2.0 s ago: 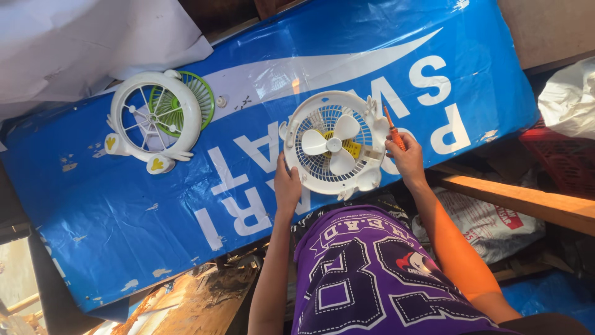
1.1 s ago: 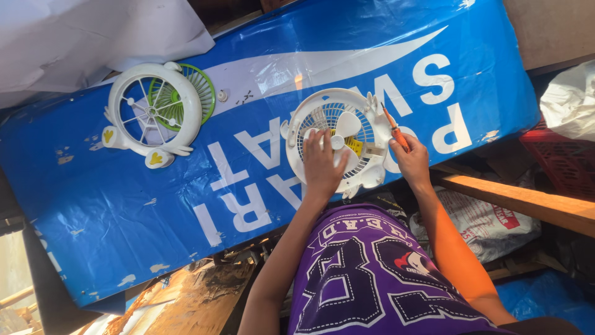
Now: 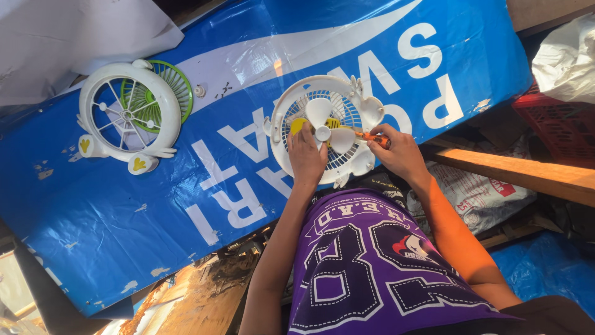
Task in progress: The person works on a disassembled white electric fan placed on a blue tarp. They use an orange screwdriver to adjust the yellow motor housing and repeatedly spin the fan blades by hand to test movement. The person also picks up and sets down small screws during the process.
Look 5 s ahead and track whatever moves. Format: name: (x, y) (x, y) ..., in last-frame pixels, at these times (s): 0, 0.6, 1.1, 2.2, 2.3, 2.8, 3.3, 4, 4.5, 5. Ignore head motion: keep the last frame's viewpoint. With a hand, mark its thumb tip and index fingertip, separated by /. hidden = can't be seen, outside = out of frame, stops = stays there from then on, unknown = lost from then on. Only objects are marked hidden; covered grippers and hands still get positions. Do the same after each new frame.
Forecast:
orange screwdriver: (368, 137) (356, 130) (344, 128) hidden hidden (335, 129) stops
left hand: (325, 145)/(308, 122) (328, 150)/(305, 133) (328, 149)/(306, 133) (337, 138)/(310, 132) (339, 140)/(312, 133) (339, 148)/(321, 127) (335, 148)/(321, 127) stops
right hand: (368, 143)/(372, 133) (356, 139)/(358, 127) (336, 131)/(339, 126) (337, 119)/(340, 116) (337, 119)/(341, 118) (335, 134)/(340, 126) (338, 137)/(342, 127) (337, 135)/(341, 127) (338, 135)/(339, 126) (338, 135)/(337, 124)

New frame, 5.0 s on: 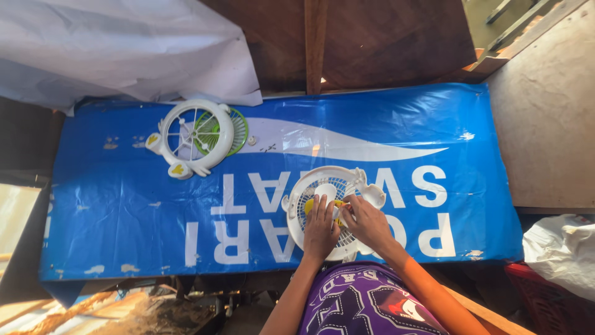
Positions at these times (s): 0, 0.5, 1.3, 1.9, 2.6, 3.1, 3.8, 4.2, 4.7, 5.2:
orange screwdriver: (344, 205) (345, 203) (345, 204) (348, 202) (342, 200) (331, 195) stops
left hand: (334, 224)/(331, 201) (335, 222)/(331, 199) (336, 216)/(332, 196) (350, 216)/(353, 204) (346, 204)/(348, 195) (336, 199)/(338, 186) stops
right hand: (343, 208)/(345, 202) (343, 206)/(347, 200) (340, 209)/(347, 204) (351, 219)/(349, 194) (352, 217)/(357, 192) stops

